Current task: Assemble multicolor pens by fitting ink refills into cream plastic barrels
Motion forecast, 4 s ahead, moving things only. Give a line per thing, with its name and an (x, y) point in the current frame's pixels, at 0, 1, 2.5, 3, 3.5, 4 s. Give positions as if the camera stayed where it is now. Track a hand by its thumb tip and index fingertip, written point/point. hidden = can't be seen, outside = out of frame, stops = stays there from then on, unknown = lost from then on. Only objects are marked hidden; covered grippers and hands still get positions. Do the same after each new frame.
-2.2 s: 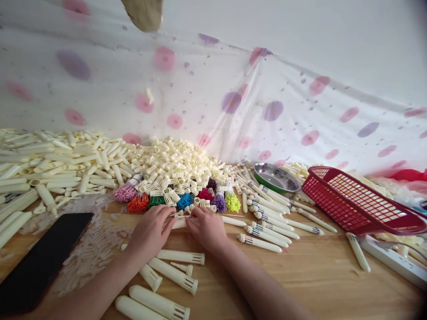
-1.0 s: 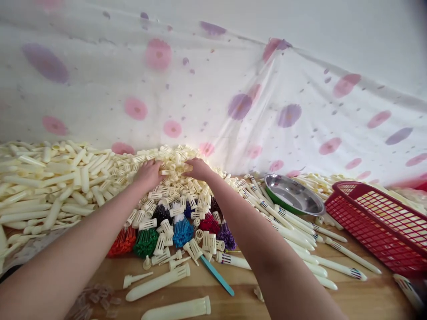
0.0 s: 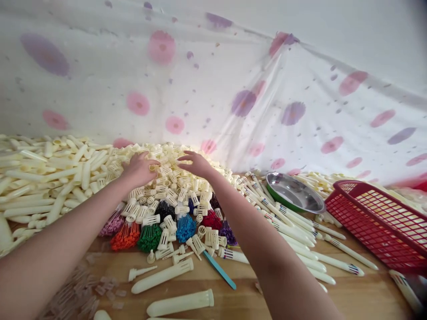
left hand: (158, 169)/(158, 165) (181, 177)/(182, 177) unknown
right hand: (180, 165)/(179, 161) (220, 194)/(224, 184) (192, 263)/(194, 273) (187, 254)/(197, 266) (195, 251)/(200, 266) (188, 257)/(191, 264)

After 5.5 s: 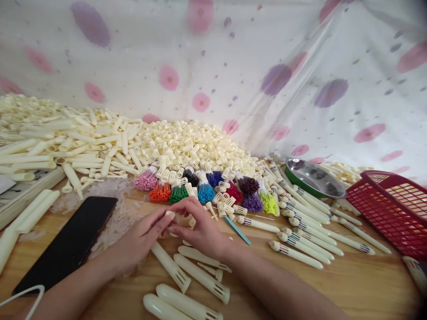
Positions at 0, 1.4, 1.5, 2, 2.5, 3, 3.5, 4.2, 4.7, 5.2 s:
cream pen plunger with cap: (169, 216) (182, 226) (182, 225) (181, 225) (179, 225) (181, 225) (182, 227) (183, 226) (181, 222) (181, 221)
left hand: (171, 214)/(176, 219) (178, 223)/(178, 241) (178, 223)/(178, 240) (178, 222)/(175, 240) (180, 219)/(175, 239) (180, 224)/(176, 240) (178, 224)/(175, 242) (179, 223)/(177, 241) (184, 220)/(179, 235) (178, 220)/(175, 238)
right hand: (171, 225)/(171, 210) (189, 218)/(189, 227) (188, 219)/(189, 228) (190, 215)/(193, 230) (188, 222)/(186, 230) (186, 220)/(189, 233) (187, 219)/(190, 230) (188, 218)/(189, 233) (188, 221)/(188, 228) (186, 216)/(191, 229)

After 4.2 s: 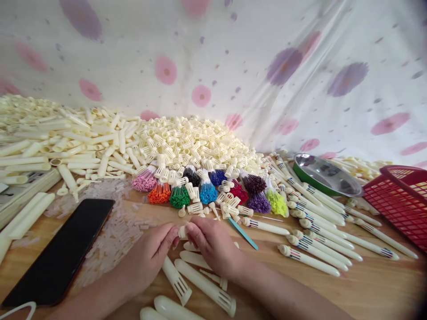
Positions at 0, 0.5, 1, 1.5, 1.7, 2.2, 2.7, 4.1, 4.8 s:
cream pen plunger with cap: (182, 232) (180, 228) (180, 226) (192, 224) (197, 222) (186, 226) stops
cream pen plunger with cap: hidden hidden hidden hidden hidden (209, 224) (172, 224) (171, 223) (175, 227)
left hand: (179, 228)/(176, 247) (183, 225)/(178, 240) (177, 224)/(174, 244) (162, 213)/(165, 217) (167, 222)/(163, 224) (161, 219)/(164, 214) (174, 224)/(177, 218) (164, 219)/(165, 236) (172, 224)/(170, 240)
right hand: (188, 223)/(189, 238) (187, 227)/(188, 234) (186, 221)/(191, 234) (201, 213)/(207, 225) (206, 213)/(211, 225) (214, 221)/(208, 220) (179, 229)/(179, 228) (179, 219)/(177, 223) (179, 216)/(185, 232)

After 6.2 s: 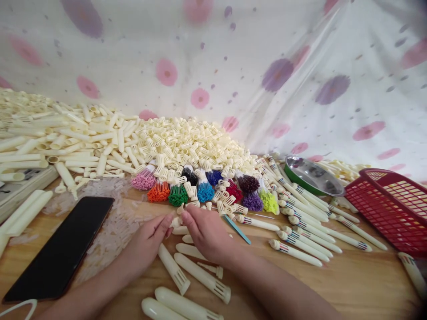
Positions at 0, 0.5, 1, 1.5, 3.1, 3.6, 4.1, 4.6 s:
cream pen plunger with cap: (176, 222) (172, 219) (176, 217) (199, 221) hidden hidden hidden hidden
left hand: (176, 217)/(172, 235) (174, 212)/(168, 231) (172, 215)/(169, 227) (168, 211)/(169, 202) (174, 217)/(174, 214) (176, 217)/(175, 216) (181, 218)/(180, 220) (182, 219)/(181, 220)
right hand: (179, 214)/(183, 228) (178, 217)/(181, 225) (180, 212)/(184, 226) (198, 204)/(209, 217) (187, 209)/(188, 210) (185, 210)/(186, 215) (187, 210)/(188, 218) (188, 209)/(192, 221)

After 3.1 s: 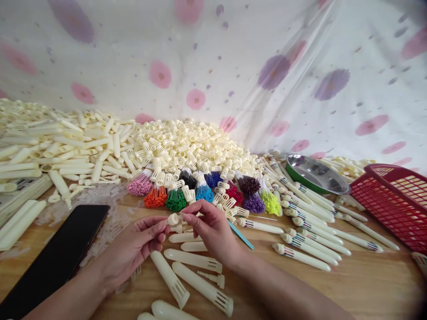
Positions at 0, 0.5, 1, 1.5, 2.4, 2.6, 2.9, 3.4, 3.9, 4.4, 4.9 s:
cream pen plunger with cap: (173, 220) (175, 220) (179, 226) (178, 226) (174, 221) (174, 222) (175, 224) (172, 228) (175, 229) (182, 243) (177, 234)
left hand: (170, 224)/(171, 221) (172, 224)/(172, 223) (177, 225)/(177, 227) (178, 226)/(179, 226) (177, 222)/(176, 221) (177, 222)/(176, 220) (175, 222)/(178, 224) (175, 224)/(170, 234) (171, 228)/(168, 243) (181, 242)/(181, 237) (158, 215)/(160, 209)
right hand: (184, 215)/(185, 216) (182, 216)/(183, 221) (184, 216)/(186, 224) (185, 215)/(190, 227) (183, 217)/(184, 224) (185, 211)/(187, 233) (185, 220)/(183, 224) (183, 218)/(187, 233) (182, 223)/(185, 238) (224, 204)/(224, 210) (227, 200)/(229, 206)

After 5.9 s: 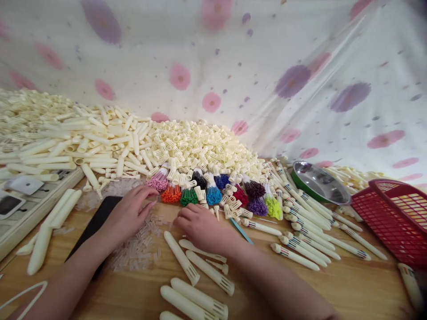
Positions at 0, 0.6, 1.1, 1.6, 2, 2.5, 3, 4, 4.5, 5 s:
cream pen plunger with cap: hidden hidden hidden hidden (135, 176) (164, 194) (187, 216) (189, 219) stops
left hand: (154, 202)/(158, 195) (166, 194)/(172, 190) (193, 213)/(206, 211) (175, 191)/(182, 187) (132, 177)/(137, 175) (158, 195)/(164, 191) (182, 215)/(185, 222) (189, 217)/(188, 228) stops
right hand: (182, 231)/(179, 227) (185, 220)/(181, 221) (224, 198)/(223, 198) (224, 203)/(219, 203) (222, 204)/(217, 204) (202, 206)/(201, 206) (197, 211)/(191, 212) (195, 213)/(196, 223) (195, 214)/(196, 224) (195, 212)/(197, 226)

